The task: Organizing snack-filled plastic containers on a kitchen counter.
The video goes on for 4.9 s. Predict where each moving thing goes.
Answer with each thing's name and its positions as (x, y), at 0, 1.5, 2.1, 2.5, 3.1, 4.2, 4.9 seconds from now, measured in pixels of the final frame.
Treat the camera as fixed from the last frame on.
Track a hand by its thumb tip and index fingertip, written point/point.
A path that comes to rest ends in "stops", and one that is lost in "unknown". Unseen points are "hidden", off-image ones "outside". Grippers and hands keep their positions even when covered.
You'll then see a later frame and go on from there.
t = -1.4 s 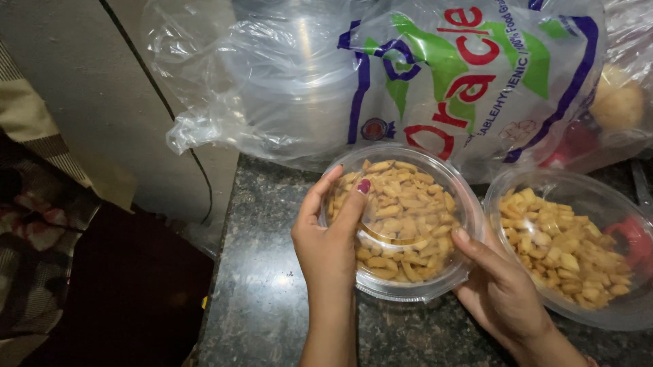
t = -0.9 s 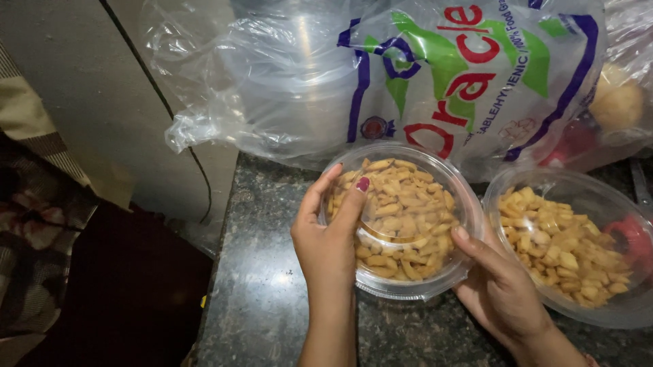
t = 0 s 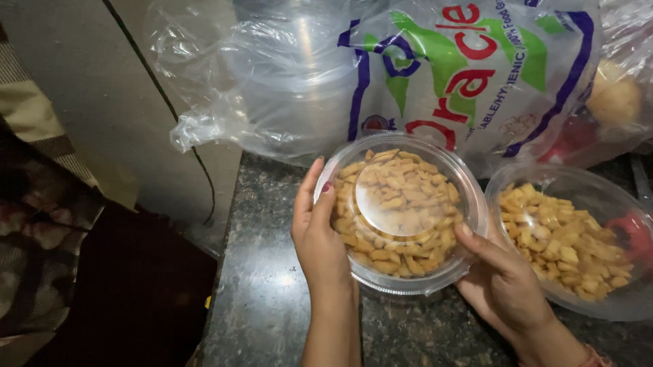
left hand: (328, 189)/(326, 160) (345, 182)/(323, 166) stops
right hand: (466, 225)/(450, 186) (441, 243)/(443, 184) (455, 229)/(450, 187) (455, 230)/(447, 187) (455, 233)/(449, 189) stops

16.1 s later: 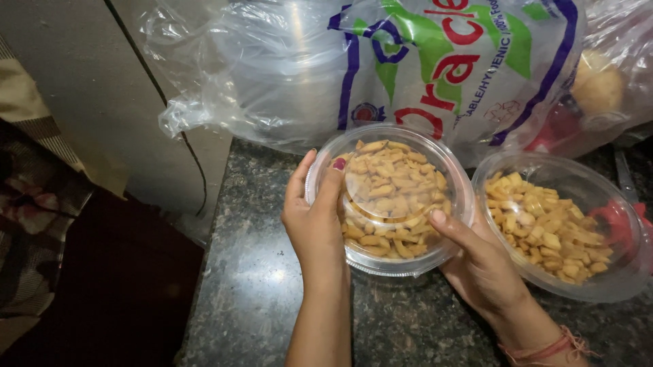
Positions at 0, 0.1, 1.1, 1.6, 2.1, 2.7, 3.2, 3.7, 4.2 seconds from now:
left hand: (336, 166)/(315, 152) (336, 166)/(315, 152) (336, 170)/(316, 153) (337, 168)/(317, 151) (337, 167)/(317, 152) (337, 169)/(317, 152) (328, 169)/(318, 152) (315, 176)/(318, 151) (319, 172)/(317, 152)

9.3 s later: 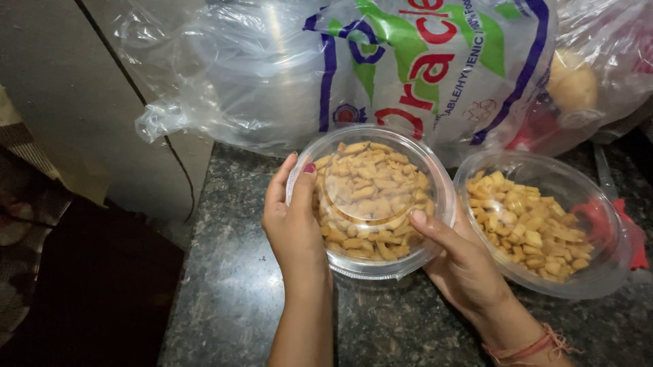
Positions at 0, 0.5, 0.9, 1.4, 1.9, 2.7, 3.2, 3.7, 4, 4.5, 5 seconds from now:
clear lidded plastic container of snacks: (370, 202) (368, 200) (371, 200) (368, 177) (389, 200) (427, 243) hidden hidden hidden hidden hidden
left hand: (305, 172)/(295, 154) (306, 172)/(296, 154) (301, 175)/(298, 154) (295, 166)/(292, 146) (300, 188)/(296, 154) (297, 182)/(295, 164) (426, 149)/(413, 174) outside unknown
right hand: (419, 212)/(416, 171) (420, 212)/(417, 169) (420, 212)/(417, 169) (422, 206)/(418, 168) (425, 226)/(435, 169) (460, 288)/(421, 235) outside/(619, 262) outside outside unknown

